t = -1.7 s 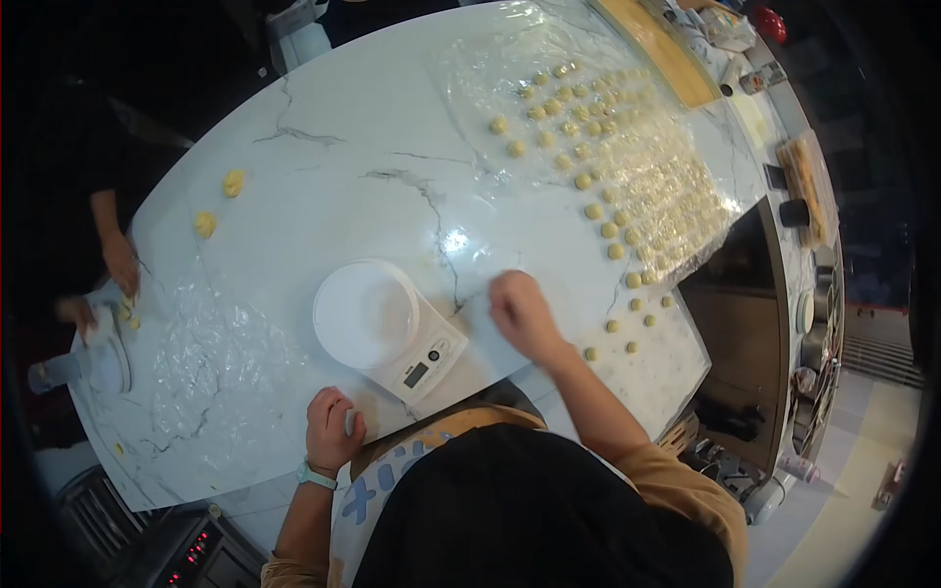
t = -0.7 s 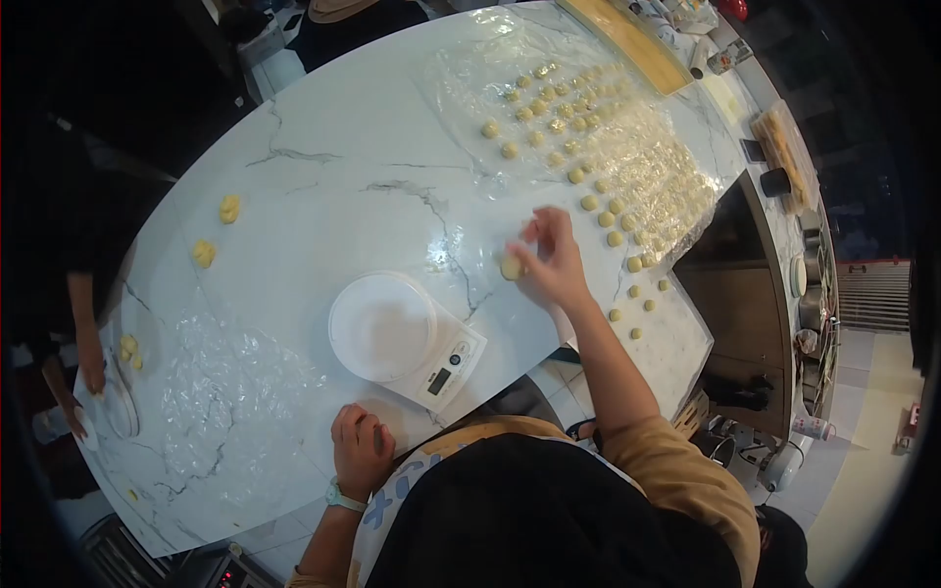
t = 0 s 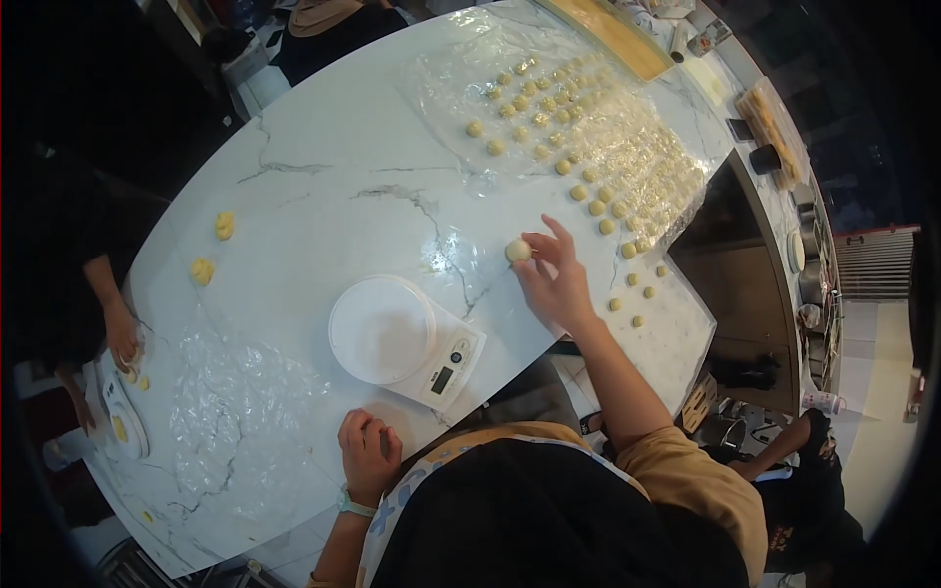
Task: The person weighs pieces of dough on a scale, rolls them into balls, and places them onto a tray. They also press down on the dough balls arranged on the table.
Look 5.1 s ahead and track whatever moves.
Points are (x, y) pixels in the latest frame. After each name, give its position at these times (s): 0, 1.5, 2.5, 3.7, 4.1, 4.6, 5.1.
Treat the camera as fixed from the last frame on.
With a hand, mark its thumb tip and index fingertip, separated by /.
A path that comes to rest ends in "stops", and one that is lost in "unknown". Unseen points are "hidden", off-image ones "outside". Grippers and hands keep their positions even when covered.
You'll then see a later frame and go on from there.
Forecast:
yellow dough ball: (518, 251) (624, 349) hidden (622, 348) stops
yellow dough ball: (223, 225) (223, 225) (215, 229) (523, 290) (536, 295) (553, 255) (528, 211)
yellow dough ball: (200, 270) (200, 270) (200, 270) (434, 230) (429, 245) stops
left hand: (388, 429)/(381, 422) (384, 423)/(377, 428) (384, 432)/(373, 428) (435, 244)/(443, 212) (394, 362)/(373, 326) (396, 426)/(382, 413) (396, 423)/(382, 410)
right hand: (519, 264)/(543, 219) (618, 348)/(624, 346) (219, 248)/(209, 231) (514, 285)/(520, 280) (523, 292)/(533, 286) (543, 245)/(551, 243) (518, 207)/(523, 204)

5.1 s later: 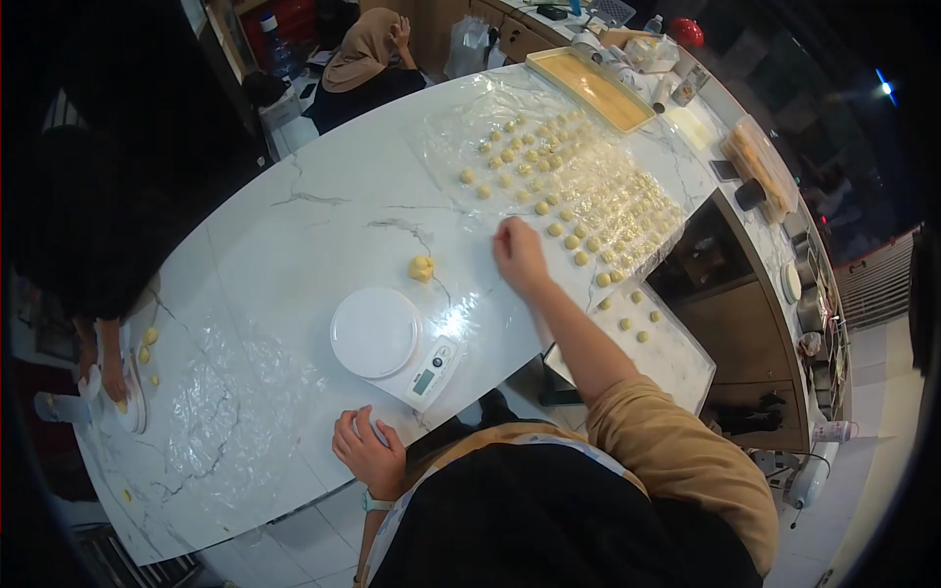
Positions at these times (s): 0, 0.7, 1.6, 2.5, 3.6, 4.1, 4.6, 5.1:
yellow dough ball: (509, 244) (530, 306) (525, 296) (651, 414) hidden hidden hidden (635, 409)
yellow dough ball: (422, 268) (422, 268) (422, 268) (422, 268) (440, 257) (512, 314) (507, 259) (475, 282)
right hand: (499, 240)/(503, 236) (522, 308)/(526, 296) (522, 294)/(526, 284) (629, 413)/(629, 410) (439, 260)/(435, 255) (493, 314)/(502, 306) (492, 252)/(500, 247) (469, 280)/(474, 279)

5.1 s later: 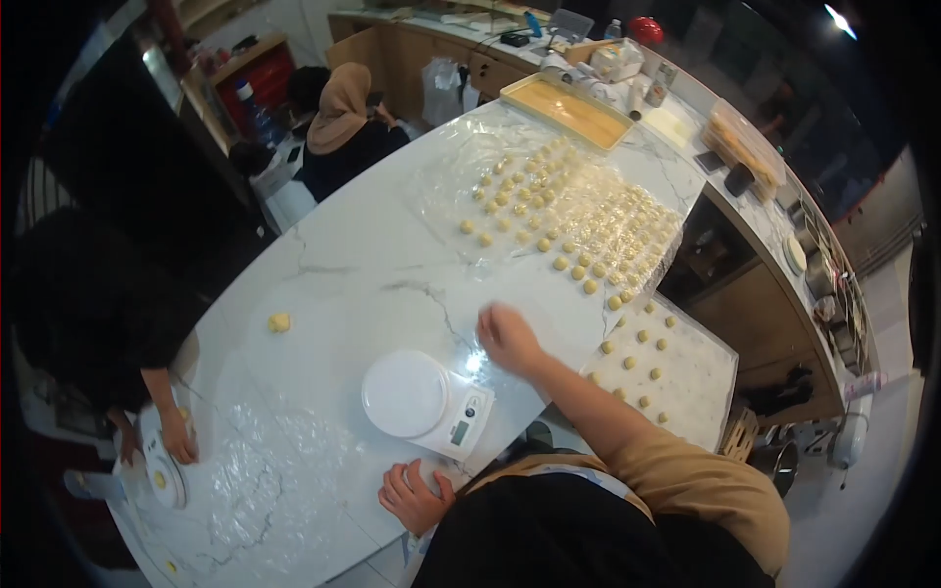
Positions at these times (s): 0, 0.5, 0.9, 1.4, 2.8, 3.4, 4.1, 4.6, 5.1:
yellow dough ball: (493, 329) (528, 349) (511, 351) (526, 367) (530, 351) (535, 303) (625, 412) (676, 383) hidden
left hand: (434, 470)/(414, 462) (433, 471)/(415, 463) (435, 473)/(415, 461) (432, 475)/(411, 463) (431, 471)/(411, 460) (431, 470)/(410, 457) (430, 465)/(409, 456) (414, 469)/(388, 460) (427, 472)/(405, 458)
right hand: (486, 329)/(491, 327) (519, 346)/(524, 341) (512, 361)/(502, 340) (515, 370)/(514, 358) (538, 353)/(525, 316) (521, 298)/(522, 289) (614, 416)/(607, 408) (666, 391)/(675, 383) (541, 308)/(541, 297)

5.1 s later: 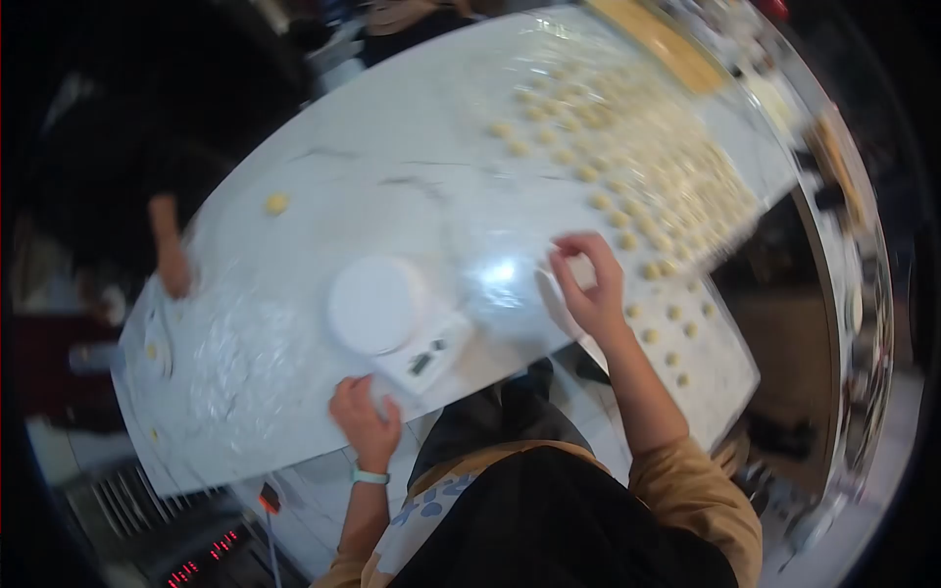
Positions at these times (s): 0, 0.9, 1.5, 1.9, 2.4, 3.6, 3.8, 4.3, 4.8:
yellow dough ball: (276, 204) (547, 258) (519, 282) (529, 285) (565, 232) (537, 269) (614, 362) (704, 360) (703, 352)
left hand: (386, 395)/(366, 375) (340, 416)/(334, 412) (341, 416)/(335, 415) (341, 418)/(335, 414) (339, 416)/(334, 414) (339, 421)/(337, 417) (332, 413)/(325, 407) (354, 391)/(339, 383) (327, 400)/(306, 389)
right hand: (558, 253)/(561, 240) (542, 242)/(549, 235) (507, 278)/(517, 281) (517, 282)/(527, 280) (556, 219)/(563, 216) (530, 278)/(547, 246) (617, 366)/(623, 340) (704, 358)/(709, 358) (690, 372)/(690, 372)

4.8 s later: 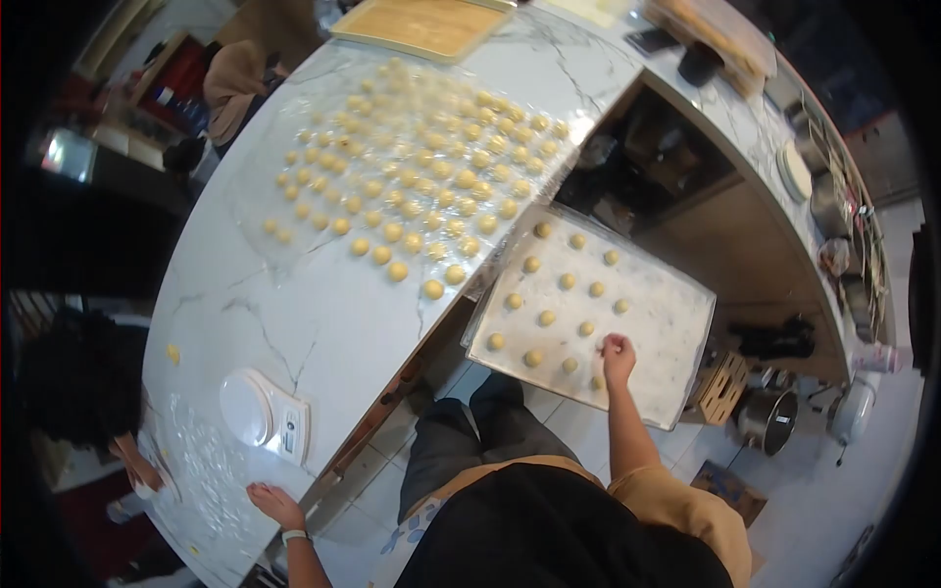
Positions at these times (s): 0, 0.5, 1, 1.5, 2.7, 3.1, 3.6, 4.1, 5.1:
clear plastic sheet: (456, 173) (456, 171) (453, 151) (452, 166) (467, 169) stops
left hand: (267, 482)/(252, 478) (271, 484)/(267, 485) (272, 483)/(267, 485) (273, 481)/(276, 486) (272, 485)/(274, 491) (275, 488)/(279, 493) (275, 489)/(280, 495) (276, 492)/(259, 487) (274, 490)/(266, 487)
right hand: (608, 334)/(609, 333) (548, 198)/(547, 195) (429, 143)/(459, 119) (440, 142)/(454, 124) (444, 317)/(441, 255) (397, 293)/(393, 228) (348, 267)/(347, 207) (311, 233)/(308, 186) (314, 230)/(315, 181)

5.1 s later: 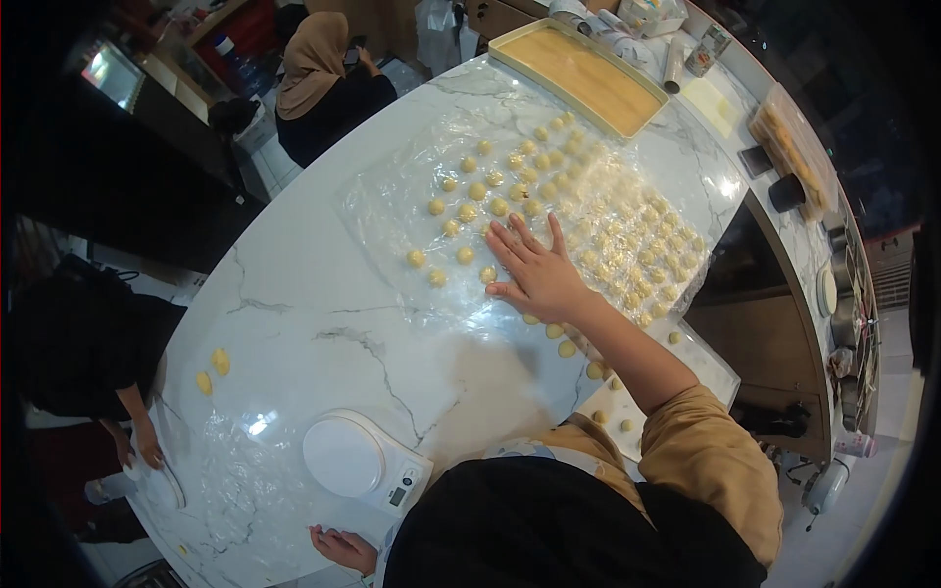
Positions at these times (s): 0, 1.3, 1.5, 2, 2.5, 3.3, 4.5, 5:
left hand: (338, 530)/(325, 524) (330, 519)/(334, 530) (331, 518)/(334, 529) (316, 510)/(314, 515) (313, 501)/(309, 505) (312, 498)/(306, 501) (323, 521)/(317, 524) (325, 523)/(328, 526)
right hand: (490, 287)/(493, 229) (499, 264)/(493, 213) (560, 152)/(567, 121) (690, 156)/(689, 149) (692, 237)/(689, 215) (639, 204)/(638, 178) (588, 170)/(597, 141) unknown

